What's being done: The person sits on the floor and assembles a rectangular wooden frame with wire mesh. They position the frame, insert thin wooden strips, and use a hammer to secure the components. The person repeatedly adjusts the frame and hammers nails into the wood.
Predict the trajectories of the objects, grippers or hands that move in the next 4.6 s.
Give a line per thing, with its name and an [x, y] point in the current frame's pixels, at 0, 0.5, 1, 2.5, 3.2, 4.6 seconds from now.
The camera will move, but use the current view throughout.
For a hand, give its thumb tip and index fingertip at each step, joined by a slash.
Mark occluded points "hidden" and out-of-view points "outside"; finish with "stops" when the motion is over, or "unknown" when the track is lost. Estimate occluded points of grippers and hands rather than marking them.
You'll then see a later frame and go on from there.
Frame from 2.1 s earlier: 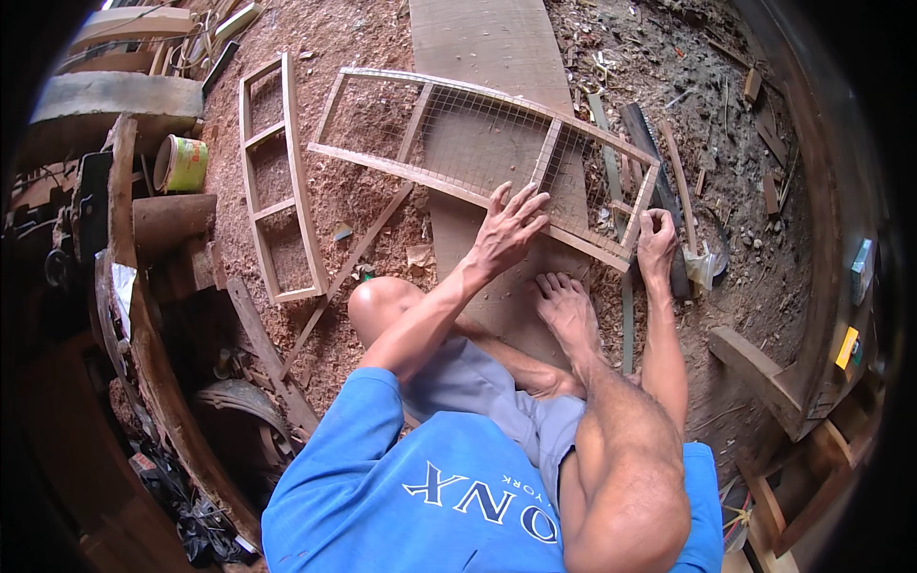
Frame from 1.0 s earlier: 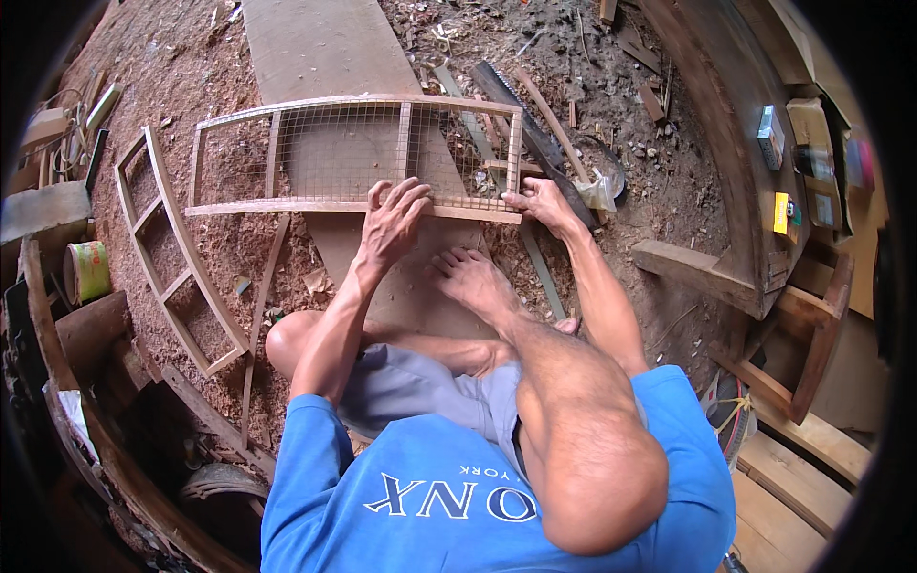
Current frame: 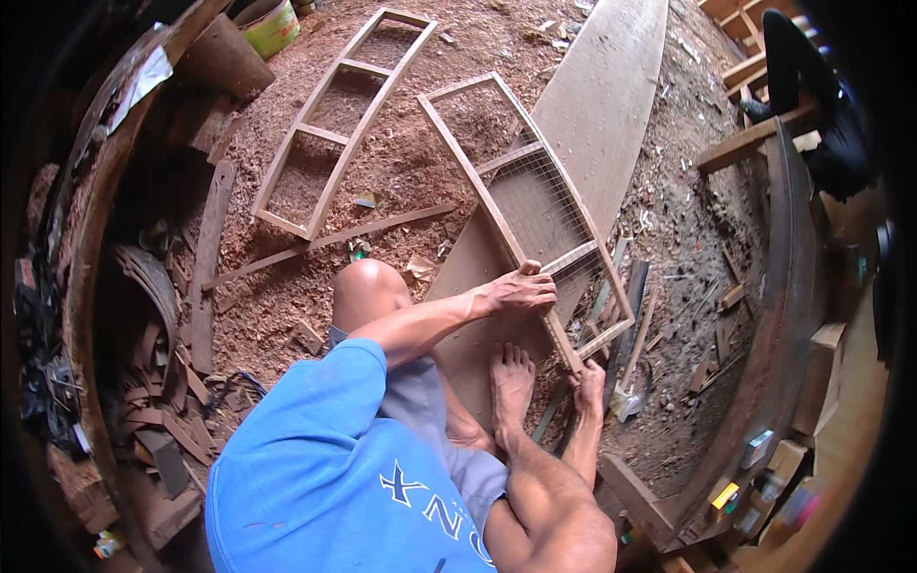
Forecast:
wooden frame with wire mesh: [533, 211] [556, 193] [543, 189] [538, 199] stops
thin wooden strip: [499, 223] [525, 199] [503, 195] [496, 210] [495, 207] [504, 203]
left hand: [544, 308]/[547, 305] [552, 279]/[541, 272] [520, 245]/[517, 241] [484, 314]/[485, 302] [496, 311]/[481, 303] [511, 232]/[496, 225]
right hand: [576, 356]/[573, 356] [543, 357]/[536, 360] [595, 320]/[604, 319] [573, 321]/[583, 310] [575, 321]/[583, 308] [563, 218]/[596, 214]

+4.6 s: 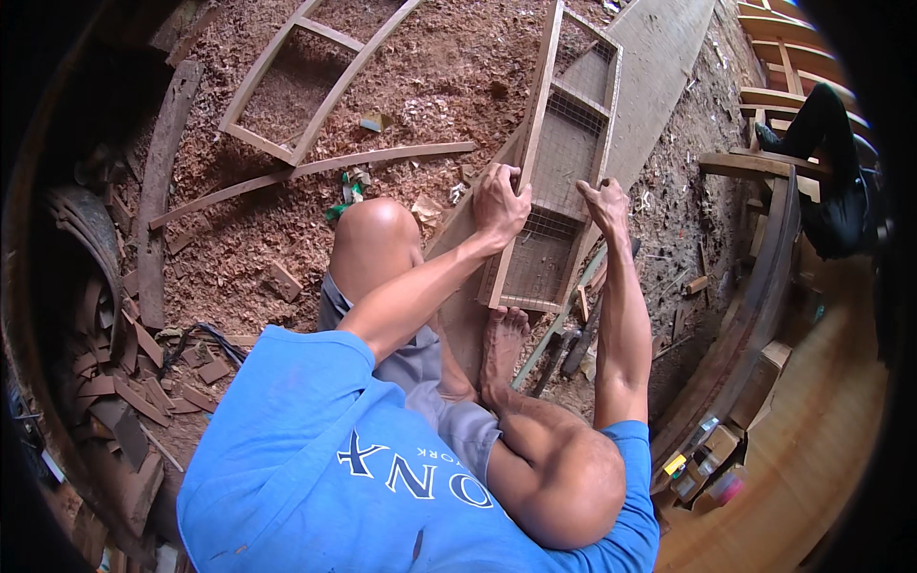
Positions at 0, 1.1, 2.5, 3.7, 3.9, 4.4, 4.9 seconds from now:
wooden frame with wire mesh: [562, 162] [562, 163] [568, 165] [556, 177] [555, 179] [555, 193] [559, 191]
thin wooden strip: [527, 155] [530, 154] [533, 160] [518, 175] [516, 179] [510, 188] [513, 188]
left hand: [529, 187]/[512, 174] [530, 186]/[513, 158] [521, 223]/[510, 212] [512, 220]/[501, 201] [511, 220]/[500, 197] [500, 263]/[484, 225] [490, 300]/[479, 277]
right hand: [577, 182]/[605, 184] [601, 174]/[607, 188] [590, 250]/[584, 263] [577, 243]/[577, 260] [575, 245]/[575, 257] [545, 267]/[559, 267] [496, 315]/[495, 305]

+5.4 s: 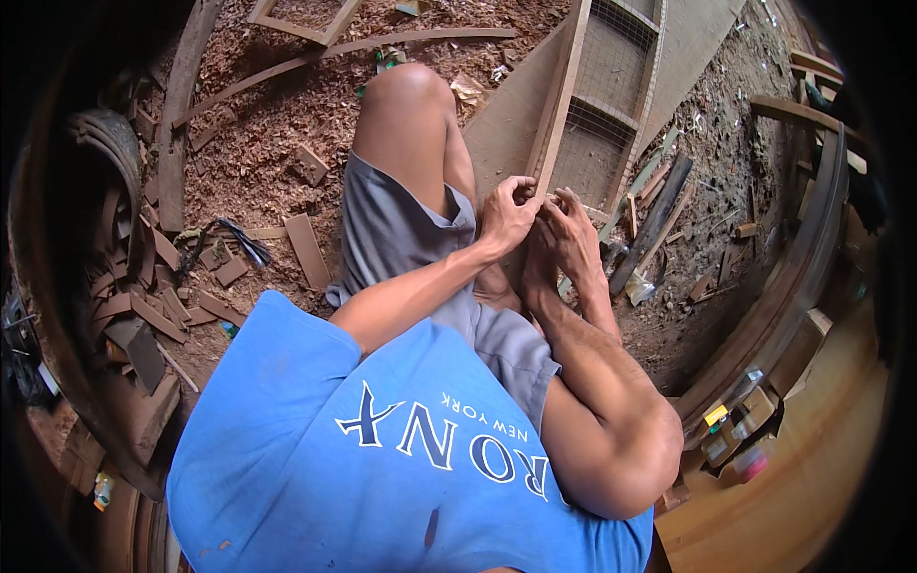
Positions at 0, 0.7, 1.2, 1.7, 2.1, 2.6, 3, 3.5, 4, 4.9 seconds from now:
thin wooden strip: [569, 69] [572, 72] [564, 76] [563, 50] [563, 45] [560, 36] [559, 51] [560, 67] stops
left hand: [541, 199]/[531, 185] [543, 203]/[536, 185] [531, 192]/[524, 176] [510, 187]/[536, 150] [519, 174]/[532, 151] [515, 174]/[526, 134] [522, 175]/[529, 133] [532, 170]/[532, 131] [530, 167]/[526, 127] [532, 180]/[521, 157]
right hand: [542, 222]/[544, 200] [546, 225]/[549, 204] [540, 220]/[540, 199] [558, 109]/[582, 85] [542, 109]/[567, 86] [569, 118]/[589, 104] [600, 178]/[622, 165] [605, 198]/[615, 185] [599, 199]/[613, 185] [596, 201]/[616, 188]

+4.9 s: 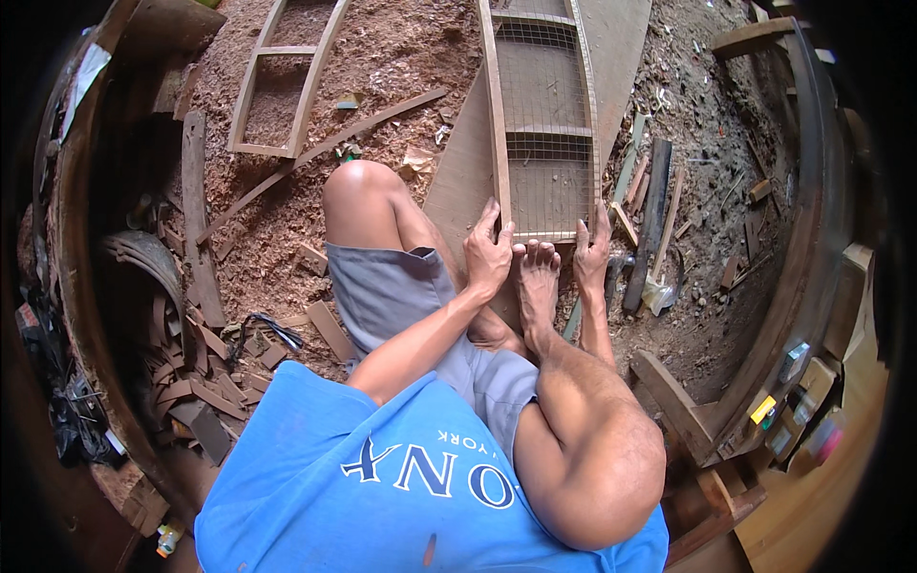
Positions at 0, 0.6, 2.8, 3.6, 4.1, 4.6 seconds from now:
wooden frame with wire mesh: [545, 89] [541, 91] [571, 109] [556, 105] [570, 102] [562, 102]
thin wooden strip: [496, 97] [494, 95] [527, 104] [518, 84] [528, 88] [517, 81]
left hand: [508, 223]/[494, 203] [514, 222]/[493, 198] [508, 215]/[498, 205] [503, 208]/[489, 201] [512, 216]/[497, 210] [489, 213]/[487, 204]
right hand: [582, 222]/[599, 201] [580, 221]/[599, 201] [578, 233]/[601, 222] [570, 232]/[597, 218] [578, 236]/[600, 225] [641, 274]/[651, 270]

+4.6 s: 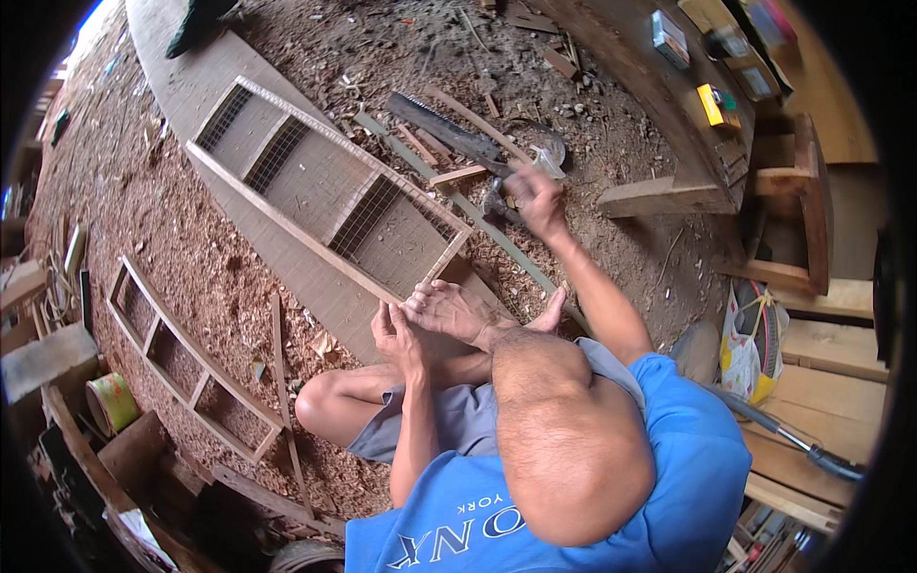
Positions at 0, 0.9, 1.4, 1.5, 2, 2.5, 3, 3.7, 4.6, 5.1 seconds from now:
claw hammer with dark handle: [516, 219] [516, 219] [516, 219] [516, 219] [516, 219] [516, 219] [533, 230] [581, 212] [256, 165] [260, 167]
small nail: hidden hidden hidden hidden hidden [384, 250] [235, 201] [236, 171] stops
left hand: [391, 306]/[386, 300] [383, 303]/[380, 295] [392, 302]/[387, 297] [392, 300]/[389, 294] [385, 297]/[380, 290] [387, 256]/[377, 249] [235, 204]/[239, 204] [237, 169]/[235, 173] stops
right hand: [510, 182]/[514, 165] [544, 168]/[541, 167] [550, 165]/[550, 162] [555, 162]/[556, 158] [564, 143]/[567, 141] [388, 237]/[381, 237] [539, 234]/[536, 204] [602, 255]/[608, 247] [282, 184]/[293, 175] [283, 182]/[293, 176]

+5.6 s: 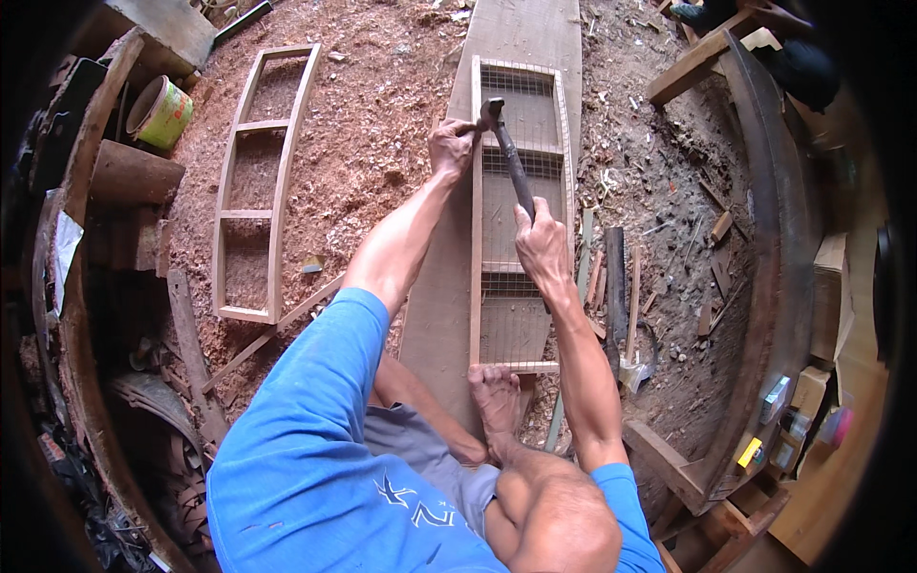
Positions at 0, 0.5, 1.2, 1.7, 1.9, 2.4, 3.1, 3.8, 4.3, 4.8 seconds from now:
claw hammer with dark handle: [516, 172] [533, 184] [534, 206] [535, 209] [533, 209] [525, 179] [512, 170] [515, 175] [521, 151] [528, 154]
left hand: [479, 130]/[476, 128] [479, 131]/[473, 129] [471, 128]/[474, 127] [465, 122]/[475, 119] [463, 132]/[474, 125] [474, 131]/[474, 129] [477, 134]/[476, 130] [474, 135]/[474, 130] [483, 169]/[468, 155] [485, 168]/[471, 154]
right hand: [521, 207]/[527, 204] [534, 219]/[539, 216] [529, 237]/[533, 239] [531, 240]/[531, 245] [529, 239]/[528, 244] [522, 215]/[526, 213] [511, 207]/[520, 205] [515, 209]/[521, 207] [523, 197]/[527, 190] [528, 203]/[535, 191]

